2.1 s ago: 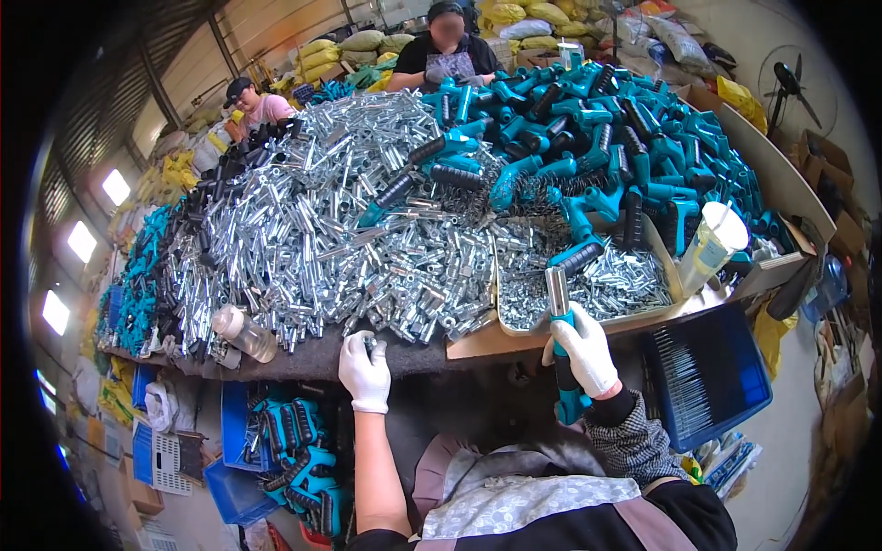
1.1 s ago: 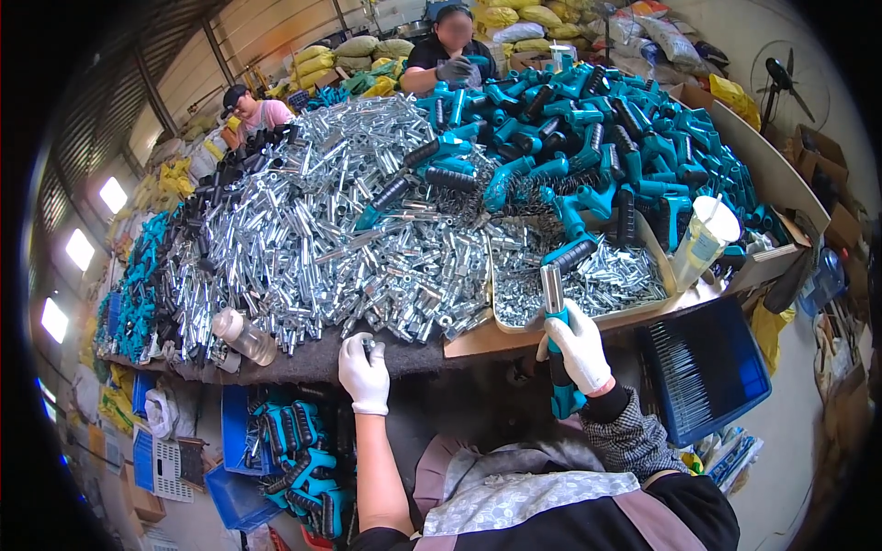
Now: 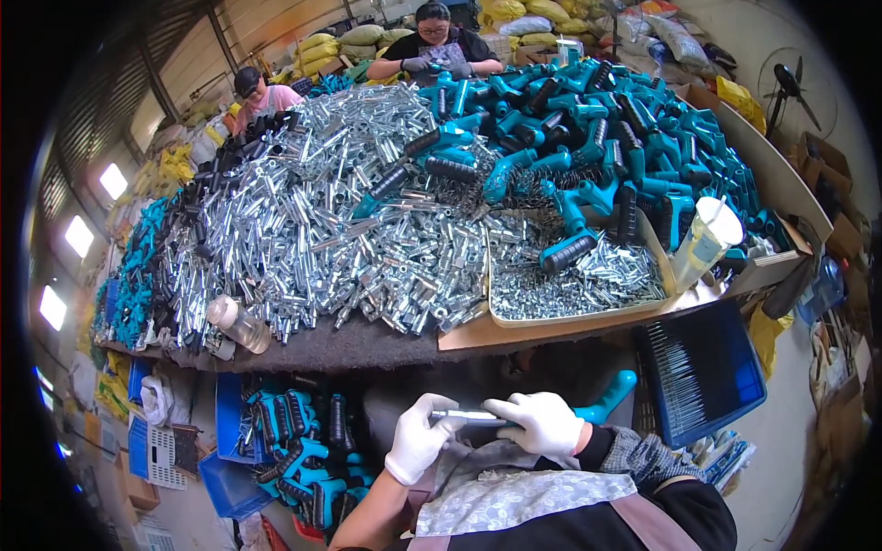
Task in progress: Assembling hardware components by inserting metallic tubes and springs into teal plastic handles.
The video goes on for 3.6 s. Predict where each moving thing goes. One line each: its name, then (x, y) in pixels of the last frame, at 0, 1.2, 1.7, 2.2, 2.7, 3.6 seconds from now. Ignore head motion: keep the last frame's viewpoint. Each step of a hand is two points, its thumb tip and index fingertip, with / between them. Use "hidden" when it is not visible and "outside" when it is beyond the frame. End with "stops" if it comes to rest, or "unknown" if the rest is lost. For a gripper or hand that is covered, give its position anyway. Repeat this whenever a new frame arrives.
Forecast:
teal handle with black grip and metal barrel: (551, 419) (553, 439) (538, 413) (544, 423) (549, 410) hidden
stepped metal nozzle: (444, 416) (474, 441) (464, 419) (446, 425) hidden hidden
left hand: (459, 421)/(455, 410) (474, 453)/(480, 435) (452, 435)/(466, 419) (460, 436)/(467, 415) (467, 411)/(477, 405) (513, 465)/(529, 463)
right hand: (504, 433)/(491, 403) (514, 451)/(501, 448) (494, 437)/(482, 421) (494, 443)/(486, 424) (475, 442)/(476, 427) (489, 483)/(478, 480)

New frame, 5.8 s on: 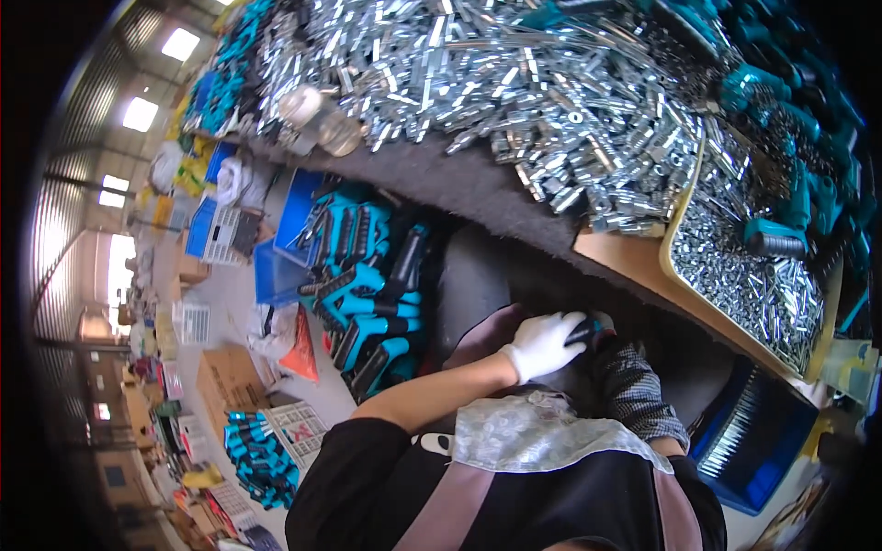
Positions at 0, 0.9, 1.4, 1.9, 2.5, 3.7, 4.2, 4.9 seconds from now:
teal handle with black grip and metal barrel: (584, 331) (558, 321) (261, 399) (269, 358) hidden hidden hidden hidden
teal handle with black ribbed grip: (554, 12) (554, 12) (554, 12) (554, 12) (554, 12) (554, 12) (472, 77) (445, 75)
left hand: (581, 347)/(579, 319) (550, 343)/(547, 329) (252, 438)/(228, 398) (263, 384)/(243, 352) (343, 291)/(334, 259) (458, 209)/(447, 187) (468, 198)/(453, 174) (468, 193)/(456, 168)
right hand: (580, 310)/(573, 310) (564, 286)/(555, 282) (602, 306)/(587, 305) (601, 310)/(587, 309) (563, 322)/(549, 320) (473, 12)/outside (470, 43)/(493, 41) (532, 42)/(535, 38)

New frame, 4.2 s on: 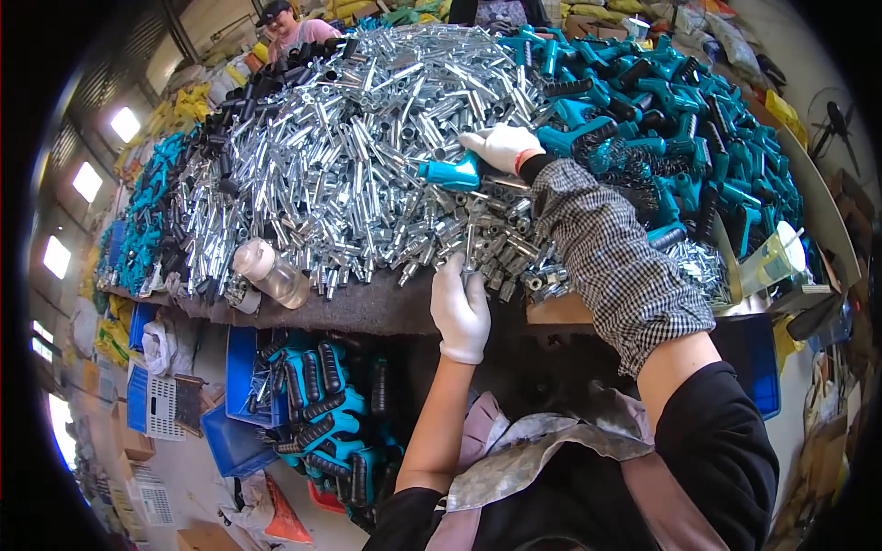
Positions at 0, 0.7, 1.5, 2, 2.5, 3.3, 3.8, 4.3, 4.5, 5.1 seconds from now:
slim metal tube: (469, 248) (471, 245) (483, 305) (496, 327) (500, 348) (558, 373) (568, 342) (593, 376) (593, 399) (605, 394)
thick metal sleeve: hidden (498, 129) (563, 331) (540, 366) (539, 376) (513, 352) (510, 342) (559, 388) (568, 405) (580, 404)
dark coil spring: hidden hidden hidden hidden hidden (658, 273) (600, 346) (610, 373) hidden hidden
left hand: (474, 276)/(460, 255) (473, 272)/(462, 250) (495, 329)/(499, 322) (507, 349)/(523, 333) (515, 359)/(528, 349) (529, 356)/(488, 308) (507, 346)/(475, 304) (558, 404)/(567, 365) (581, 418)/(586, 388) (589, 411)/(587, 392)
right hand: (458, 142)/(471, 139) (504, 137)/(504, 133) (582, 322)/(568, 296) (573, 367)/(551, 371) (560, 383)/(540, 389) (649, 279)/(660, 263) (615, 363)/(609, 343) (610, 388)/(611, 364) (599, 413)/(596, 389) (692, 330)/(690, 325)

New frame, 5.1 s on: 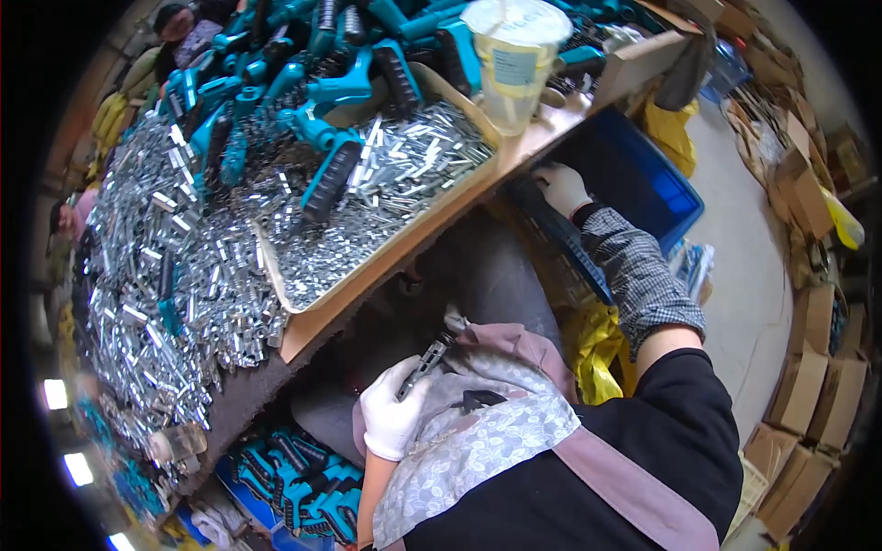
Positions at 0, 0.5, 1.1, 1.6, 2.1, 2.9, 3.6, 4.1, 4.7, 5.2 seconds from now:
slim metal tube: (437, 350) (444, 347) (420, 340) (319, 377) (311, 380) (366, 408) (379, 405) (383, 411) (389, 398) (384, 391)
thick metal sleeve: (413, 380) (427, 375) (411, 368) (328, 409) (320, 410) (351, 440) (361, 435) (366, 436) (374, 425) (371, 421)
thin metal plunger rod: hidden hidden (488, 271) (362, 399) (354, 404) (391, 353) (393, 370) (393, 390) (394, 384) hidden
left hand: (427, 381)/(414, 362) (441, 375)/(426, 354) (425, 372)/(410, 349) (339, 412)/(317, 395) (324, 411)/(309, 390) (366, 436)/(348, 421) (377, 430)/(361, 413) (386, 431)/(370, 413) (393, 417)/(374, 396) (387, 414)/(373, 395)
right hand: (541, 182)/(537, 177) (528, 169)/(529, 162) (506, 255)/(505, 237) (375, 402)/(366, 393) (369, 407)/(363, 395) (398, 342)/(398, 335) (399, 380)/(396, 369) (395, 410)/(387, 385) (385, 368)/(375, 380) (376, 370)/(367, 362)

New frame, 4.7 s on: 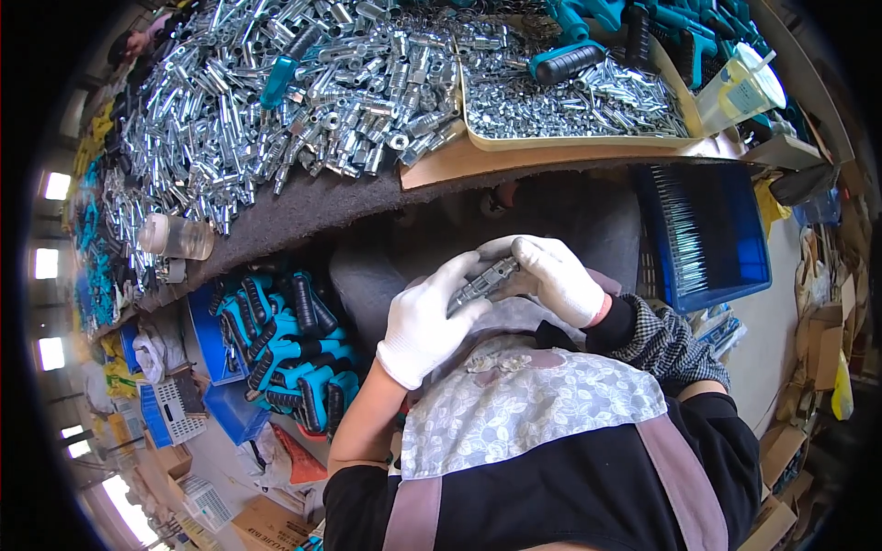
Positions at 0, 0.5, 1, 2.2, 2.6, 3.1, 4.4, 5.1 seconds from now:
slim metal tube: (493, 275) (492, 267) (469, 259) (479, 245) (514, 245) (530, 245) (504, 237) hidden
thick metal sleeve: (459, 299) (457, 293) (437, 284) (445, 268) (479, 264) (496, 265) (468, 265) (448, 317)
left hand: (483, 299)/(474, 268) (475, 295)/(471, 267) (453, 290)/(446, 265) (460, 276)/(457, 252) (494, 275)/(490, 250) (515, 274)/(506, 251) (486, 278)/(479, 250) (487, 327)/(475, 281)
right hand: (520, 240)/(482, 253) (512, 236)/(484, 231) outside outside unknown

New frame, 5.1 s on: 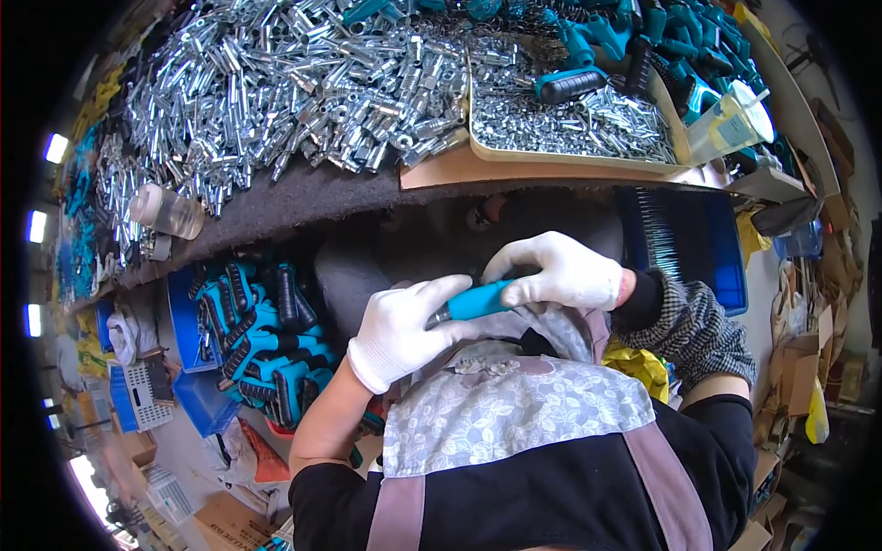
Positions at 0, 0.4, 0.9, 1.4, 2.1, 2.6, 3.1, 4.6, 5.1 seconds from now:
teal plastic handle with slot: (482, 299) (485, 320) (500, 289) (478, 292) (469, 306) (465, 309) (476, 305) (471, 291) (470, 296)
small metal pin: hidden hidden (568, 127) (495, 272) (486, 292) hidden hidden hidden hidden
left hand: (474, 329)/(466, 283) (490, 342)/(491, 293) (495, 316)/(492, 272) (477, 313)/(474, 275) (469, 322)/(464, 290) (474, 321)/(469, 290) (473, 326)/(480, 289) (468, 308)/(468, 238) (471, 315)/(472, 250)
right hand: (504, 301)/(492, 285) (478, 312)/(467, 295) (572, 127)/(573, 125) (511, 267)/(507, 262) (500, 290)/(496, 286) (494, 307)/(494, 296) (482, 317)/(495, 301) (472, 276)/(475, 268) (475, 281)/(477, 272)

